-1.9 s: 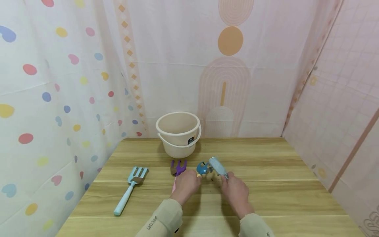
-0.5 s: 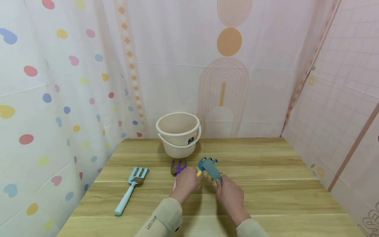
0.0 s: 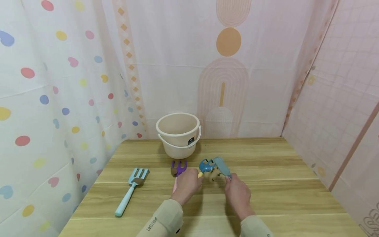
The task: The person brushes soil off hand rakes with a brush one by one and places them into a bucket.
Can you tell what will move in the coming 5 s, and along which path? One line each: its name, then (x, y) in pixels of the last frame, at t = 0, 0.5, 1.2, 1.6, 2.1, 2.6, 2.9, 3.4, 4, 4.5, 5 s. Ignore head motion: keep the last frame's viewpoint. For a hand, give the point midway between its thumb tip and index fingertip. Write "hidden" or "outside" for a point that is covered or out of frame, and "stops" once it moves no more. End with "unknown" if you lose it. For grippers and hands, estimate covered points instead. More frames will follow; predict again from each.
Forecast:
blue hand rake with yellow handle: (203, 170) (202, 168) (204, 172) (203, 169) (204, 171) (204, 174) (205, 176) (208, 178) stops
light blue scrub brush: (223, 169) (227, 166) (228, 165) (227, 165) (225, 166) (219, 168) (214, 169) (220, 170) (219, 172) stops
left hand: (191, 178) (188, 176) (193, 177) (192, 176) (190, 177) (192, 179) (192, 182) (195, 185) stops
right hand: (219, 178) (221, 175) (222, 175) (222, 175) (220, 176) (214, 176) (210, 177) (215, 178) stops

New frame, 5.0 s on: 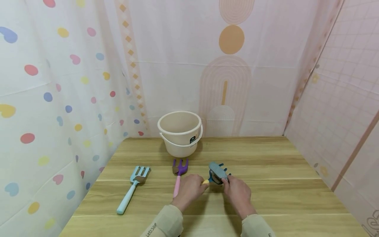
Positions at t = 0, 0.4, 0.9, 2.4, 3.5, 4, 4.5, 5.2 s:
light blue scrub brush: (219, 172) (223, 169) (221, 173) (222, 167) (223, 170) (226, 165) (222, 169) (231, 165)
right hand: (215, 180) (218, 176) (217, 181) (217, 175) (219, 176) (219, 173) (218, 175) (225, 171)

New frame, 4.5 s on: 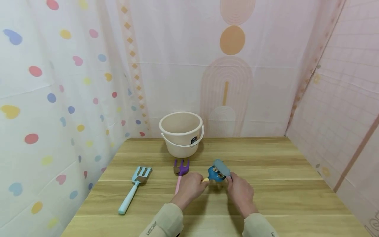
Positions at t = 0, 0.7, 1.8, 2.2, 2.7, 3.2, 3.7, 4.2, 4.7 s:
blue hand rake with yellow handle: (211, 176) (212, 178) (210, 176) (208, 173) (209, 172) (206, 172) (209, 171) (206, 170) (205, 162)
light blue scrub brush: (223, 169) (232, 165) (236, 166) (225, 173) (227, 170) (232, 161) (220, 165) (232, 160) (220, 164)
left hand: (196, 184) (196, 184) (194, 183) (193, 180) (194, 180) (191, 178) (194, 179) (191, 177) (190, 169)
right hand: (219, 175) (226, 172) (230, 173) (222, 179) (224, 175) (227, 168) (216, 172) (227, 168) (216, 170)

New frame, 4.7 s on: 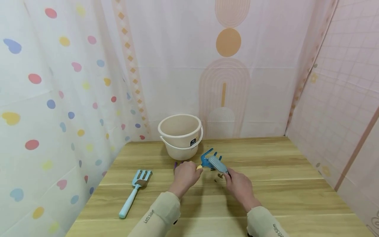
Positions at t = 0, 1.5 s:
blue hand rake with yellow handle: (204, 164) (176, 125)
light blue scrub brush: (219, 166) (238, 161)
left hand: (189, 171) (161, 133)
right hand: (216, 172) (231, 169)

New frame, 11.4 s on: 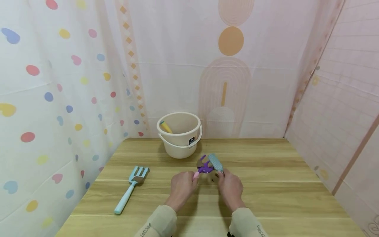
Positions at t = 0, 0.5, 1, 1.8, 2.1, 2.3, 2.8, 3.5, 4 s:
light blue scrub brush: (217, 164) (205, 164) (210, 164) (206, 164) (208, 163) (211, 163) (212, 164) (216, 164) (208, 164)
right hand: (210, 170) (202, 170) (205, 173) (202, 171) (205, 170) (207, 170) (208, 172) (212, 170) (204, 171)

